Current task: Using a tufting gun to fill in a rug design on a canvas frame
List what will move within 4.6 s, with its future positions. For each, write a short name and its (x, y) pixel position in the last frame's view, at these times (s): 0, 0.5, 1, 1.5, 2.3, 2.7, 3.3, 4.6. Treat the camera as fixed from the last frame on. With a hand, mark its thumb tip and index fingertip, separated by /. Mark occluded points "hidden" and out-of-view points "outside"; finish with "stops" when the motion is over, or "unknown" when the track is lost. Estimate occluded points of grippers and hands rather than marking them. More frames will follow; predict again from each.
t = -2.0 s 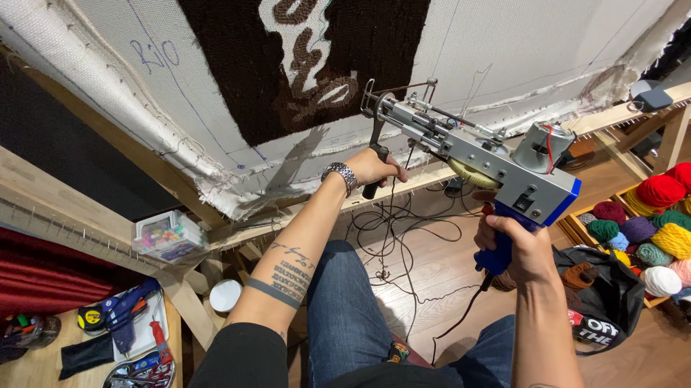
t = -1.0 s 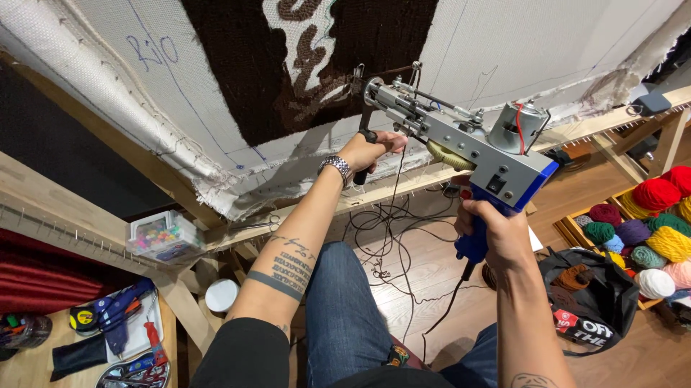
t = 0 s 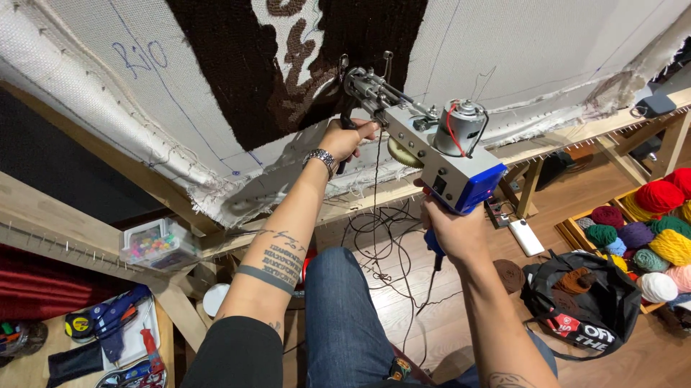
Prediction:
silver and blue tufting gun: (428, 142) (422, 137) (451, 148) (499, 170) (481, 171) (472, 170) (464, 161) (422, 142)
dark brown yarn strand: (378, 160) (378, 153) (394, 171) (407, 180) (393, 191) (389, 196) (390, 189) (377, 164)
left hand: (375, 127)/(373, 126) (374, 119)/(370, 111) (397, 140)/(389, 127) (425, 143)/(420, 142) (408, 168)/(409, 166) (403, 170)/(402, 170) (403, 165)/(397, 165) (381, 129)/(381, 132)
right hand: (423, 200)/(422, 196) (427, 197)/(421, 187) (452, 213)/(453, 226) (491, 240)/(492, 250) (481, 240)/(482, 237) (468, 232)/(467, 226) (460, 222)/(465, 214) (429, 213)/(421, 212)

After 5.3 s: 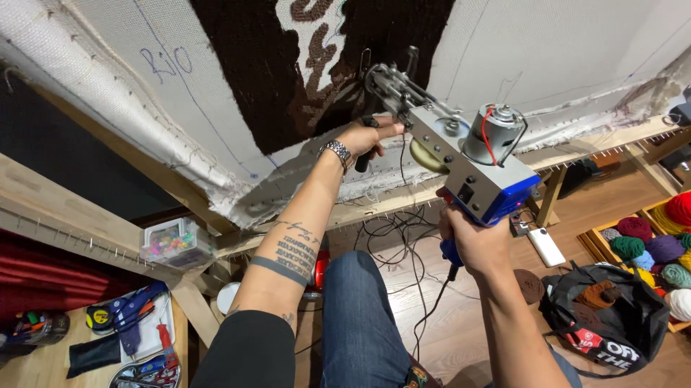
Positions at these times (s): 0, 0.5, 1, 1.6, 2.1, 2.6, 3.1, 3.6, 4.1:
silver and blue tufting gun: (449, 148) (496, 174) (518, 181) (503, 183) (488, 171) (477, 158) (451, 145) (453, 141) (466, 152)
dark brown yarn strand: (402, 162) (423, 187) (427, 195) (409, 206) (414, 196) (413, 185) (405, 167) (405, 164) (416, 177)
left hand: (403, 131)/(396, 125) (432, 157)/(433, 153) (441, 176)/(441, 171) (420, 190)/(417, 187) (427, 180)/(422, 174) (424, 165)/(421, 155) (405, 137)/(399, 129) (405, 130)/(404, 125) (418, 143)/(415, 129)
right hand: (448, 215)/(437, 204) (493, 247)/(497, 258) (511, 257)/(511, 257) (500, 254)/(497, 245) (488, 242)/(488, 239) (476, 226)/(477, 225) (448, 213)/(439, 204) (450, 209)/(444, 196) (464, 220)/(461, 219)

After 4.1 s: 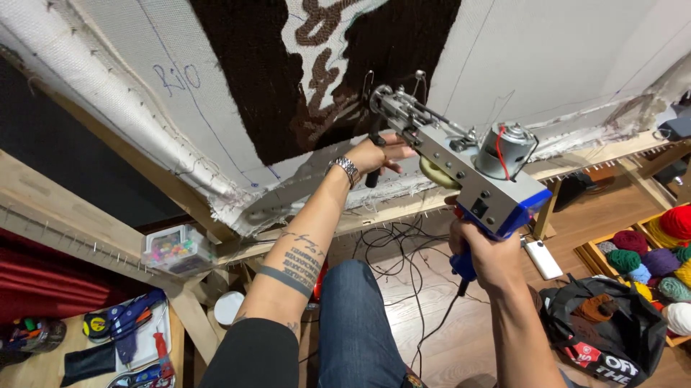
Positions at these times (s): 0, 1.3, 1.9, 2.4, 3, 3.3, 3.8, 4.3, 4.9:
silver and blue tufting gun: (458, 162) (498, 195) (478, 178) (464, 165) (438, 172) (467, 186) (469, 183) (460, 178) (441, 176)
dark brown yarn strand: (411, 185) (402, 224) (412, 212) (409, 198) (397, 187) (416, 198) (421, 198) (421, 194) (408, 186)
left hand: (413, 154)/(411, 140) (411, 199)/(408, 198) (419, 188)/(414, 181) (414, 175)/(406, 168) (386, 154)/(384, 150) (415, 170)/(407, 162) (413, 169)/(410, 159) (407, 161)/(403, 154) (372, 149)/(363, 150)
right hand: (455, 225)/(451, 223) (494, 264)/(493, 258) (475, 240)/(477, 238) (459, 233)/(462, 232) (434, 233)/(433, 243) (463, 247)/(460, 257) (470, 249)/(469, 244) (459, 242)/(460, 238) (436, 235)/(435, 235)

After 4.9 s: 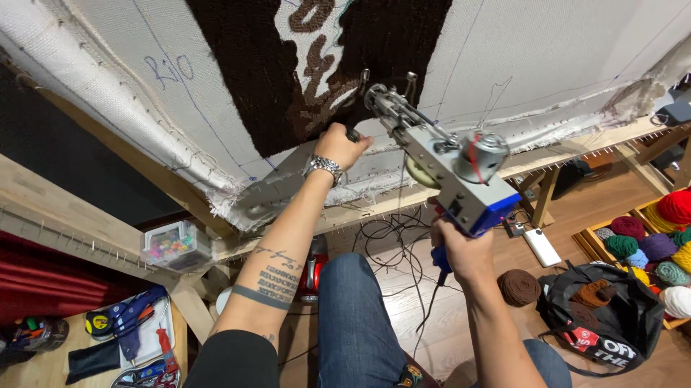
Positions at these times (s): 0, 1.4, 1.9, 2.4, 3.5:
silver and blue tufting gun: (441, 169) (435, 155) (436, 150) (438, 147) (507, 187)
dark brown yarn strand: (399, 194) (399, 194) (399, 194) (399, 194) (446, 202)
left hand: (370, 143)/(361, 144) (364, 128)/(350, 137) (363, 125)/(351, 136) (363, 120)/(352, 129) (444, 161)/(444, 163)
right hand: (437, 230)/(435, 229) (440, 219)/(434, 203) (436, 209)/(432, 210) (442, 210)/(432, 198) (514, 259)/(517, 275)

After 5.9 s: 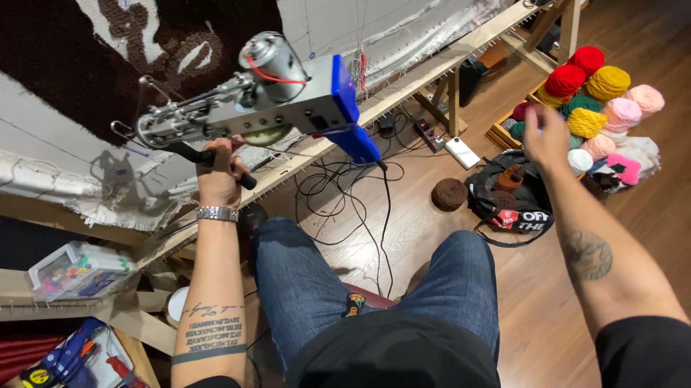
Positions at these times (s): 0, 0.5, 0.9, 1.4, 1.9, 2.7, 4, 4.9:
silver and blue tufting gun: (259, 112) (306, 134) (301, 136) (309, 127) (340, 120) (341, 94) (329, 84) (289, 75)
dark brown yarn strand: (518, 140) (418, 53) (394, 80) (257, 128) stops
left hand: (226, 142)/(226, 148) (267, 152)/(259, 167) (257, 156)/(251, 167) (257, 153)/(254, 163) (275, 152)/(277, 148) (260, 112)/(259, 108) (255, 104)/(251, 104) (215, 75)/(213, 104)
right hand: (528, 112)/(531, 124) outside (396, 33)/(391, 34) (393, 167)/(361, 151) (365, 172)/(370, 172) (351, 152)/(357, 165) (337, 141)/(343, 158) (291, 125)/(294, 132)

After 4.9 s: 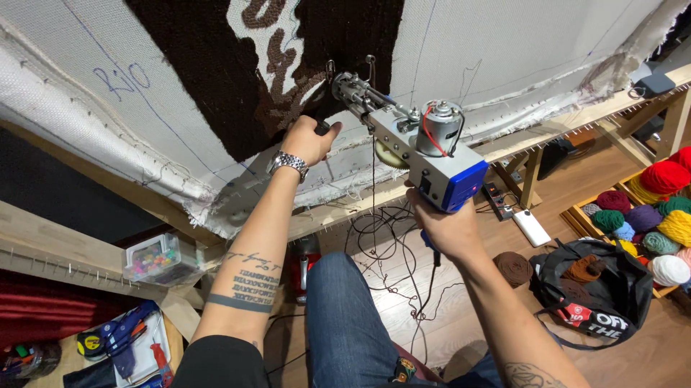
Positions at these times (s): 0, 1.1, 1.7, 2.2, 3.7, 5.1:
silver and blue tufting gun: (408, 142) (423, 144) (480, 164) (482, 167) (432, 146) (408, 140)
dark brown yarn strand: (374, 183) (374, 183) (393, 188) (389, 199) (369, 180) (369, 179)
left hand: (336, 126)/(327, 148) (355, 128)/(346, 142) (408, 150)/(408, 153) (407, 157)/(411, 155) (381, 144)/(377, 139) (348, 126)/(346, 124)
right hand: (408, 192)/(410, 198) (425, 195)/(425, 201) (477, 226)/(480, 245) (482, 235)/(485, 249) (433, 209)/(434, 218) (413, 200)/(405, 193)

